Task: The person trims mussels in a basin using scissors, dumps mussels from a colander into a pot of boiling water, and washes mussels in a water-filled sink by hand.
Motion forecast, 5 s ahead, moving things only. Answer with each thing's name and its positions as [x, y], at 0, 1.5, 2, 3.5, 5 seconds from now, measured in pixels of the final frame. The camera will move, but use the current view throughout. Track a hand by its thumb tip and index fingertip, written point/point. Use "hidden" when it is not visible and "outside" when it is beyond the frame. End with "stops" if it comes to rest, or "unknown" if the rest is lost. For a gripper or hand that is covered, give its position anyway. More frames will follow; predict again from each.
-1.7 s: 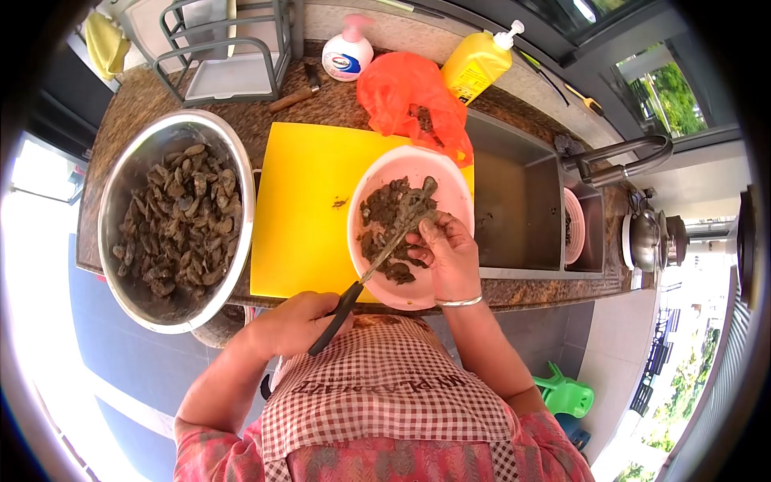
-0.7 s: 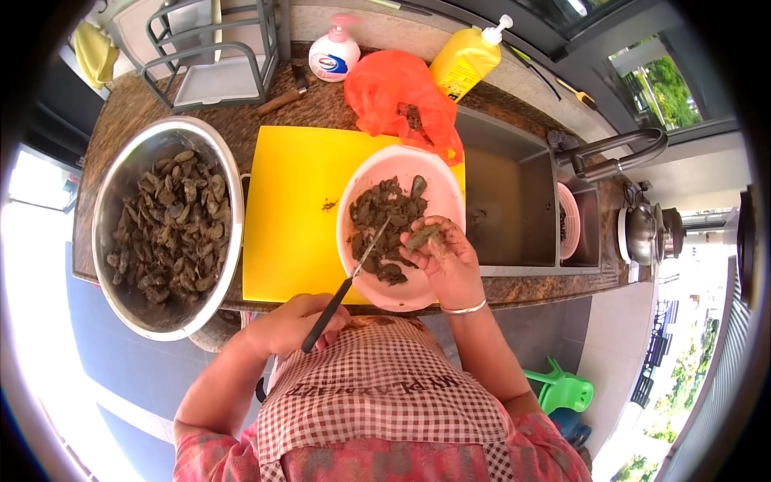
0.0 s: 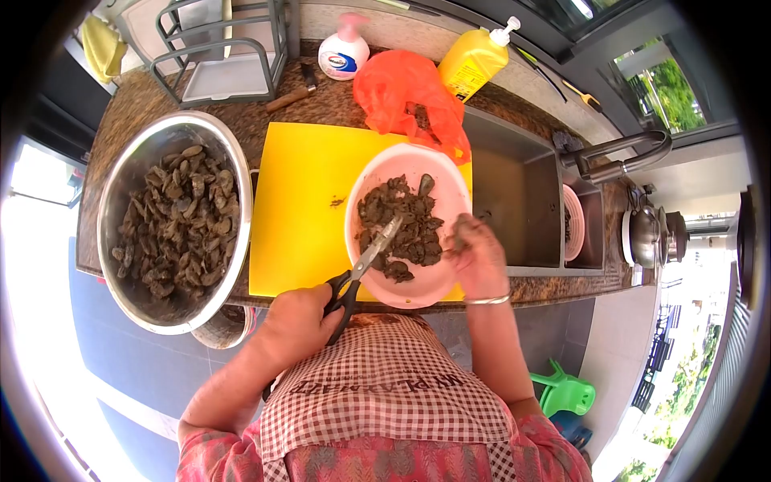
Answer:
black-handled scissors: [359, 270] [365, 287] [357, 293] [334, 281] [364, 290]
muddy mussel: hidden [421, 253] [414, 260] [400, 223] [426, 237]
left hand: [342, 310]/[323, 309] [344, 326]/[327, 320] [334, 329]/[314, 325] [326, 327]/[325, 321] [345, 334]/[341, 325]
right hand: [462, 226]/[458, 216] [429, 255]/[423, 245] [426, 261]/[423, 253] [393, 235]/[389, 223] [431, 245]/[430, 228]

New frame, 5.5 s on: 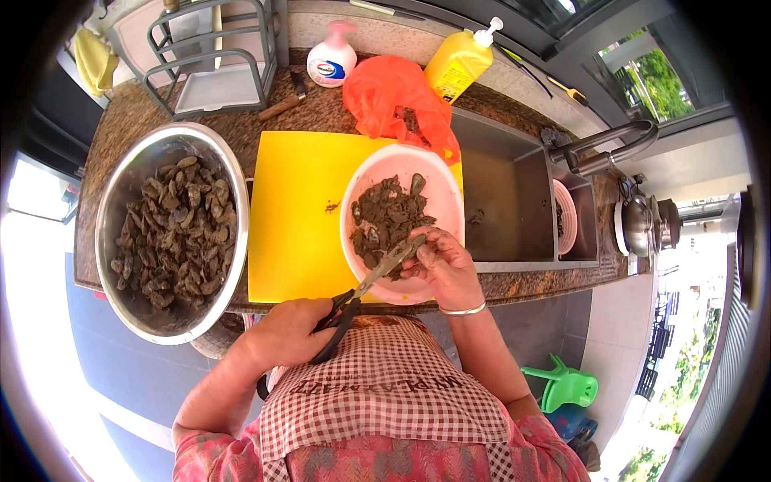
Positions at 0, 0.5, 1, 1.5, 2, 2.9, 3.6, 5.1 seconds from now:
black-handled scissors: [360, 290] [354, 266] [358, 261] [383, 249] [389, 247] stops
muddy mussel: [413, 246] [441, 225] hidden hidden hidden hidden hidden hidden
left hand: [341, 329]/[325, 326] [335, 310]/[326, 320] [334, 303]/[311, 291] [380, 277]/[367, 259] [505, 312]/[512, 296] [505, 294]/[513, 277] [513, 274]/[512, 262] [486, 165]/[478, 169]
right hand: [422, 247]/[419, 233] [449, 230]/[448, 218] [484, 276]/[494, 261] [482, 346]/[487, 337] [509, 376]/[513, 371] [577, 330]/[581, 322] [500, 230]/[496, 228] [526, 223]/[517, 226]

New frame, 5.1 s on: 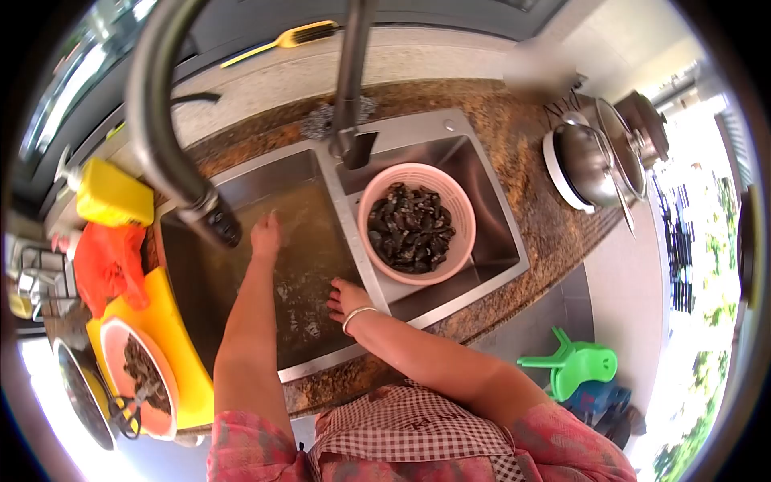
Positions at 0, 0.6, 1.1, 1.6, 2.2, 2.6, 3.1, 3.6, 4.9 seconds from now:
pink plastic colander: [417, 223] [417, 223] [417, 223] [417, 223] [417, 223] [417, 223] [417, 223] [417, 224] [519, 252]
pile of cleaned black mussels: [410, 228] [410, 228] [410, 228] [410, 228] [410, 228] [410, 228] [410, 228] [413, 229] [509, 260]
left hand: [273, 213]/[274, 219] [302, 254]/[300, 253] [310, 247]/[313, 253] [324, 268]/[331, 277] [293, 329]/[279, 307] [418, 333]/[390, 316] [412, 334]/[392, 315] [414, 334]/[390, 313] [414, 328]/[393, 309]
right hand: [335, 276]/[330, 282] [320, 259]/[309, 266] [316, 270]/[318, 264] [311, 263]/[304, 280] [365, 312]/[350, 276] [566, 286]/[568, 263] [584, 272]/[583, 262] [484, 239]/[476, 239] [584, 281]/[578, 281]

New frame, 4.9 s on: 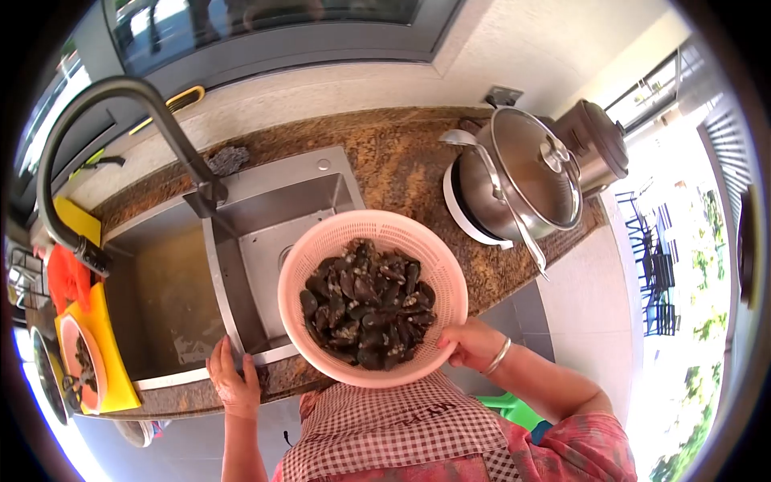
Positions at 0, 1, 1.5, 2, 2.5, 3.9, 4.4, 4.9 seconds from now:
pink plastic colander: [372, 298] [450, 310] [448, 308] [453, 310] [457, 308] [633, 212] [574, 156] [562, 146]
pile of cleaned black mussels: [367, 305] [438, 314] [435, 312] [440, 311] [445, 311] [622, 214] [572, 163] [556, 161]
glass pot lid with steel knob: [537, 166] [538, 170] [542, 163] [421, 81] [359, 198] [375, 209] stops
long steel ladle: [500, 194] [500, 194] [500, 194] [500, 194] [500, 194] [524, 157] [549, 228] [540, 225]
left hand: [246, 358]/[227, 339] [572, 171]/[558, 147] [579, 156]/[560, 134] [467, 51]/[436, 26] [384, 187]/[359, 173] [496, 274]/[495, 261] [517, 278]/[506, 259] [508, 273]/[502, 245]
right hand: [439, 338]/[434, 338] [512, 347]/[504, 350] [510, 349]/[500, 348] [511, 347]/[499, 348] [500, 363]/[492, 353] [645, 268]/[643, 266] [617, 190]/[616, 194] [616, 157]/[612, 157]

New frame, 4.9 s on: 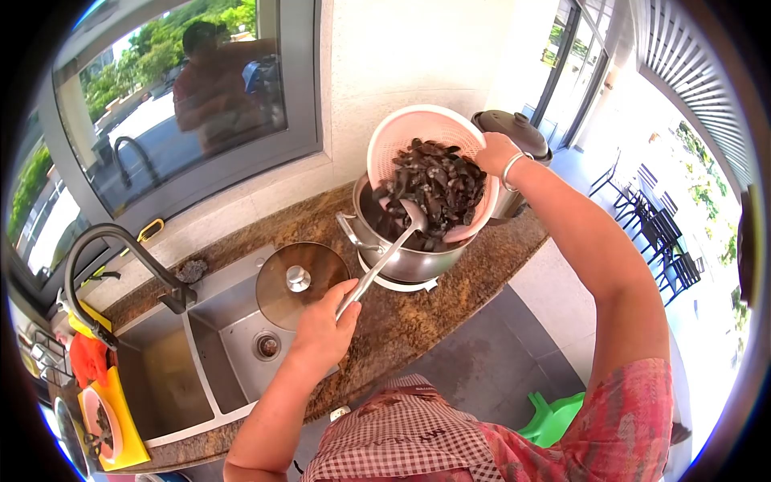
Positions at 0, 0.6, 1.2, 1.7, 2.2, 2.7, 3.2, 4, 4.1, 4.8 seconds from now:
pink plastic colander: [432, 172] [423, 134] [558, 192] [566, 329] [553, 312] [510, 327] [499, 333] [486, 337] [484, 339] [476, 352]
pile of cleaned black mussels: [434, 189] [417, 221] stops
long steel ladle: [385, 255] [365, 261] [347, 231] [388, 230] [417, 200] [386, 211] [383, 223] [401, 191] [386, 193] [284, 231]
left hand: [357, 306]/[351, 285] [336, 311]/[331, 285] [304, 280]/[291, 274] [365, 240]/[362, 229] [405, 212]/[401, 200] [368, 219]/[368, 212] [362, 222]/[359, 215] [371, 219]/[368, 207] [357, 222]/[353, 208] [303, 280]/[284, 285]
right hand: [479, 152]/[480, 155] [481, 133]/[478, 105] [570, 256]/[566, 244] [560, 366]/[554, 362] [563, 349]/[557, 349] [545, 359]/[532, 361] [535, 367]/[523, 369] [525, 374]/[515, 373] [525, 374]/[514, 373] [515, 390]/[504, 387]

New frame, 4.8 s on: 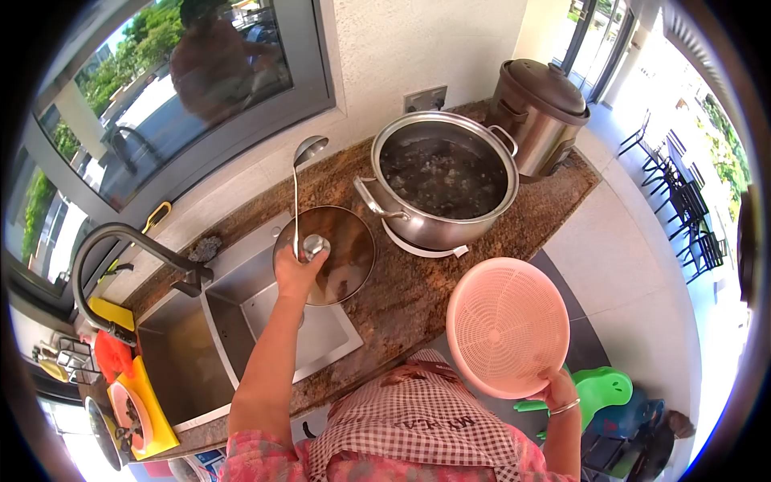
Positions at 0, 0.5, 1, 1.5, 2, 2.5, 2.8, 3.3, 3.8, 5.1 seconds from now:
pink plastic colander: [507, 328] [524, 328] [537, 314] [549, 319] [563, 330] [537, 320] [472, 319] [298, 282] [262, 238] [311, 219]
glass pot lid with steel knob: [324, 254] [326, 253] [286, 260] [365, 162] [455, 166] [446, 165] stops
long steel ladle: [296, 200] [316, 188] [258, 156] [402, 27] [507, 83] [492, 83] [349, 87] [198, 301] [242, 336] [282, 250]
left hand: [320, 253]/[300, 260] [327, 247]/[310, 248] [273, 237]/[251, 238] [376, 118]/[342, 105] [475, 139]/[453, 125] [470, 133]/[440, 134] [356, 160]/[345, 183] [225, 359]/[230, 372] [254, 372]/[256, 384] [286, 300]/[301, 294]
right hand: [544, 373]/[533, 367] [549, 377]/[538, 372] [558, 364]/[548, 359] [561, 372]/[550, 366] [565, 388]/[556, 379] [553, 376]/[543, 367] [515, 364]/[504, 360] [373, 298]/[370, 297] [339, 246]/[347, 257] [403, 349]/[405, 346]

